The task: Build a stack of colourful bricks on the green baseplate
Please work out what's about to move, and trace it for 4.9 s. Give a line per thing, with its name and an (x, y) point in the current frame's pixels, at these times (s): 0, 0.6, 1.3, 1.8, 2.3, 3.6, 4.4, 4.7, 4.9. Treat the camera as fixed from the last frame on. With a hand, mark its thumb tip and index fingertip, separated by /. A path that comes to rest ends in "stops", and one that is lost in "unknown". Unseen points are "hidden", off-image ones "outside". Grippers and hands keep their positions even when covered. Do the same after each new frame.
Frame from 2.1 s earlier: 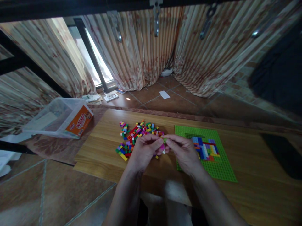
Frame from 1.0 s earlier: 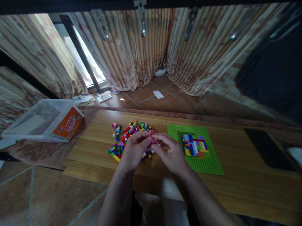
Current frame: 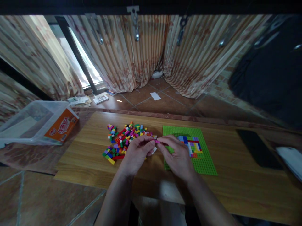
small pink brick: (157, 142) (170, 147) (182, 152) stops
small magenta brick: hidden hidden hidden hidden hidden hidden hidden (157, 138) (176, 153)
left hand: (158, 141)/(156, 142) (150, 140)/(152, 140) (183, 153)/(182, 156) (185, 155)/(184, 156) (183, 155)/(185, 158) (130, 139)/(133, 134) (134, 136)/(136, 135) (156, 140)/(157, 139) (175, 153)/(177, 153)
right hand: (161, 143)/(156, 142) (187, 151)/(184, 152) (186, 150)/(182, 149) (187, 149)/(183, 150) (186, 149)/(185, 150) (188, 140)/(189, 138) stops

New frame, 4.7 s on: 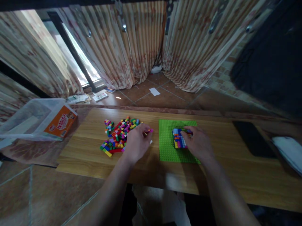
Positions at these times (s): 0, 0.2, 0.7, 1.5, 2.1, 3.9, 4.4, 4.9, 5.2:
small magenta brick: (151, 131) (169, 145) (172, 141) (174, 138) hidden hidden hidden hidden hidden
long white brick: (146, 142) (146, 142) (146, 142) (146, 142) (146, 142) (146, 142) (147, 144) (157, 136) (163, 131)
left hand: (150, 132)/(152, 132) (168, 145)/(171, 145) (171, 145)/(175, 144) (173, 142)/(175, 138) (177, 143)/(175, 139) (177, 145)/(185, 136) (169, 142)/(176, 136) (153, 133)/(156, 129) (159, 132)/(159, 131)

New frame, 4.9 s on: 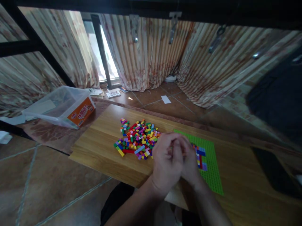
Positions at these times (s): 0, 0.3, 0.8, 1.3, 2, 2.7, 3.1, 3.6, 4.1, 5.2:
long white brick: (172, 145) (179, 141) (184, 143) (188, 146) stops
left hand: (178, 142)/(183, 138) (180, 142)/(179, 140) (193, 146)/(188, 143) (187, 142)/(184, 142) (188, 143)/(185, 141) (190, 146)/(186, 141) (196, 150)/(192, 143) (199, 152)/(195, 146) (200, 154)/(194, 145) (189, 152)/(187, 142)

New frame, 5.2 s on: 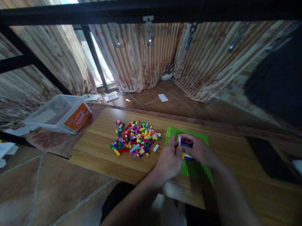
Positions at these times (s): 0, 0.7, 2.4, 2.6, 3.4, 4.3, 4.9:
left hand: (180, 147)/(179, 137) (179, 147)/(177, 137) (158, 137)/(164, 131) (155, 135)/(158, 129) (177, 151)/(176, 140) (177, 152)/(180, 143) (177, 154)/(182, 145)

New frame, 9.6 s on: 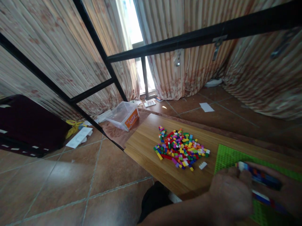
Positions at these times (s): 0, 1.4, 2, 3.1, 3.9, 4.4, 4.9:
left hand: (255, 197)/(249, 177) (164, 140)/(167, 141) (169, 139)/(168, 138) (240, 167)/(237, 159) (244, 175)/(243, 160) (248, 179)/(247, 163) unknown

